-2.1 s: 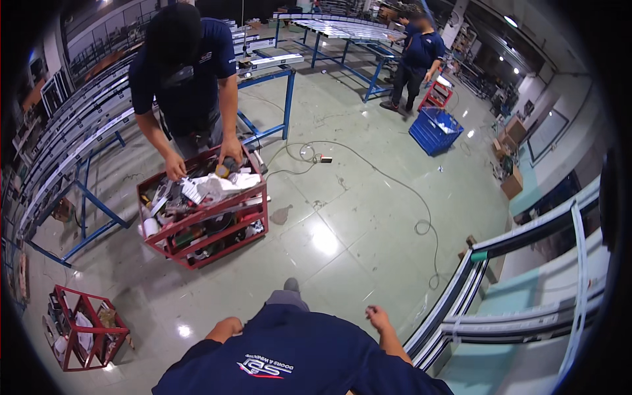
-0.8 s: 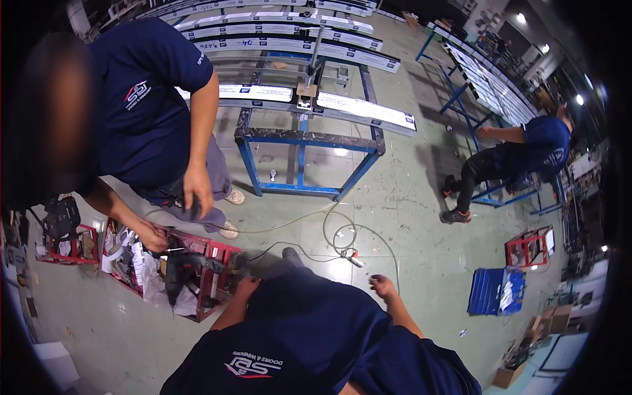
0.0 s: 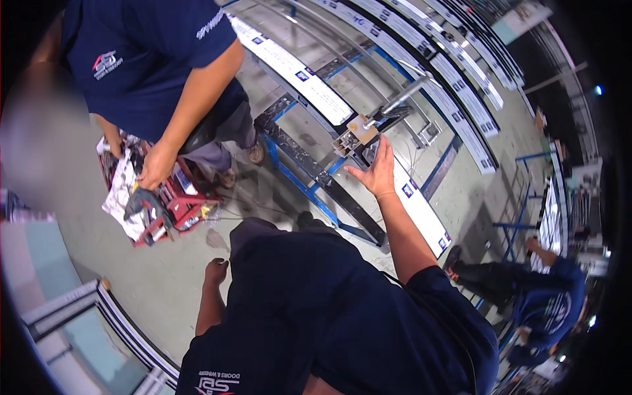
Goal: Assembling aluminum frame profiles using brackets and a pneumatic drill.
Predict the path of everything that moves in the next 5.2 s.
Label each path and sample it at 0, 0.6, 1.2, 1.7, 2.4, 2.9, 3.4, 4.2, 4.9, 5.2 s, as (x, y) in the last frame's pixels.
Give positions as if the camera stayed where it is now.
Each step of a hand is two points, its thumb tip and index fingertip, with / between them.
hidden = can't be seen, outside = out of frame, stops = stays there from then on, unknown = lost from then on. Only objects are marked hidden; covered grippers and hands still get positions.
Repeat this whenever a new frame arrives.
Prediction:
left hand: (228, 261)/(224, 259) (251, 279)/(245, 278) (213, 257)/(209, 255) (198, 234)/(198, 230) (208, 199)/(218, 190) (215, 242)/(215, 237) (206, 246)/(207, 244) (206, 242)/(205, 237) (209, 248)/(207, 241) (227, 268)/(223, 264)
right hand: (348, 169)/(384, 135) (342, 158)/(377, 125) (354, 167)/(383, 143) (299, 227)/(304, 215) (302, 294)/(311, 293) (305, 285)/(312, 283) (303, 284)/(312, 282) (300, 285)/(306, 282) (354, 218)/(361, 212) (364, 157)/(380, 142)

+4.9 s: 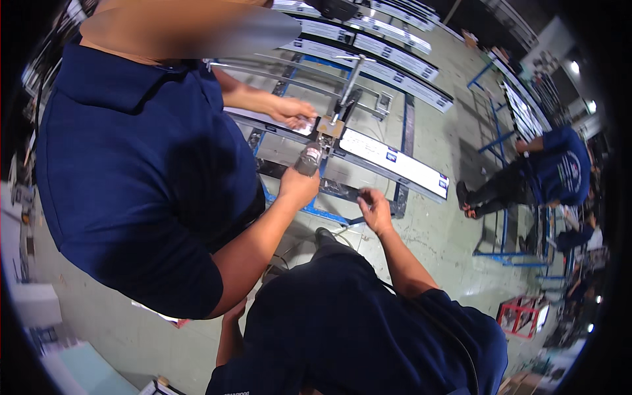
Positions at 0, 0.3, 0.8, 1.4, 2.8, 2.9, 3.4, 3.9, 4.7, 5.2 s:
left hand: (248, 295)/(243, 291) (273, 305)/(267, 304) (303, 305)/(298, 304) (304, 299)/(300, 297) stops
right hand: (360, 201)/(363, 193) (342, 148)/(348, 129) (337, 142)/(341, 120) (336, 143)/(340, 119) (336, 142)/(342, 120) (336, 142)/(341, 120) (342, 135)/(342, 120) stops

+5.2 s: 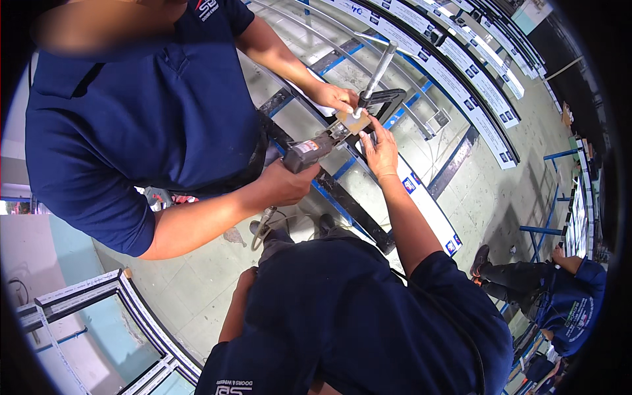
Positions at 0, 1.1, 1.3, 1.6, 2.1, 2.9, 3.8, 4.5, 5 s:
left hand: (261, 273)/(260, 269) (258, 273)/(259, 269) (257, 273)/(259, 269) (258, 273)/(259, 270) (259, 273)/(259, 269) (261, 275)/(261, 270) (277, 184)/(276, 176) (293, 185)/(307, 149) (295, 179)/(303, 147)

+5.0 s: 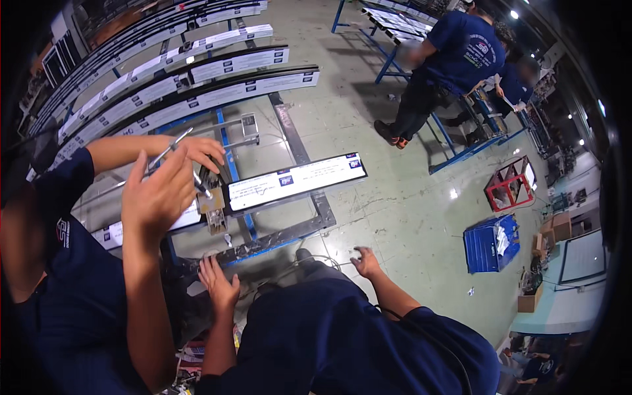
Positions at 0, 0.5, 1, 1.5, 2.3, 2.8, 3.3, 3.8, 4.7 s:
left hand: (238, 275)/(215, 255) (234, 246)/(204, 243) (221, 226)/(202, 230) (219, 228)/(200, 231) (230, 223)/(212, 224) (220, 226)/(206, 227) (238, 217)/(224, 215) (222, 232)/(206, 229) (228, 230)/(214, 226)
right hand: (353, 259)/(358, 248) (305, 189)/(312, 159) (296, 195)/(303, 160) (294, 201)/(301, 162) (299, 198)/(307, 158) unknown

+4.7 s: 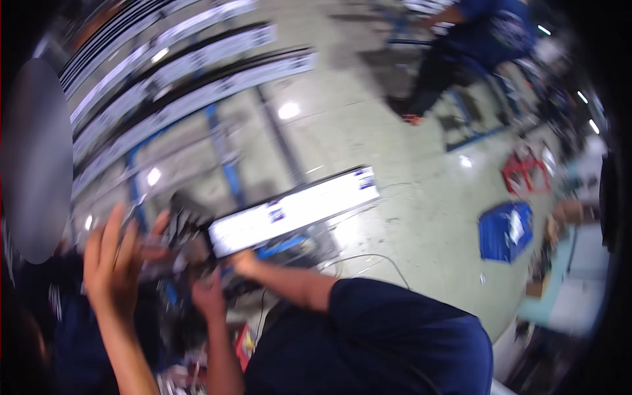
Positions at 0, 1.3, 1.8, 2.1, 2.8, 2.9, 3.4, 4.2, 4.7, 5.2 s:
translucent white plastic pad: hidden hidden hidden hidden (250, 252) (255, 251) (270, 258) (282, 214) (279, 202) (281, 201)
left hand: (217, 272)/(201, 266) (213, 256)/(194, 247) (202, 265)/(185, 265) (210, 253)/(190, 251) (214, 260)/(181, 261) (215, 263)/(186, 262) (212, 267)/(186, 264) (208, 256)/(178, 241) (207, 262)/(177, 246) (208, 262)/(180, 245)
right hand: (226, 260)/(223, 253) (224, 254)/(219, 247) (227, 259)/(223, 258) (241, 253)/(238, 251) (255, 254)/(254, 255) (264, 251)/(263, 253) (281, 247)/(279, 252) (295, 196)/(268, 206) (293, 184)/(269, 192) (294, 184)/(271, 192)

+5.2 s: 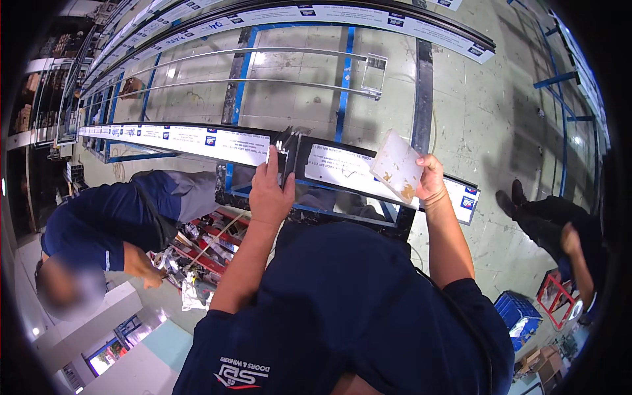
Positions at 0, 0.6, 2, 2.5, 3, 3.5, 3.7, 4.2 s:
translucent white plastic pad: (398, 166) (396, 165) (396, 163) (407, 159) (382, 171) (273, 246) (248, 267) (211, 308)
left hand: (292, 179)/(273, 148) (289, 181)/(271, 148) (298, 175)/(258, 145) (294, 179)/(267, 166) (295, 204)/(261, 179) (296, 262)/(241, 231) (260, 272)/(246, 261) (212, 303)/(210, 304)
right hand: (420, 160)/(393, 151) (420, 159)/(392, 151) (419, 157)/(392, 149) (424, 153)/(399, 142) (403, 169)/(380, 156) (275, 250)/(270, 234) (235, 344)/(208, 330) outside

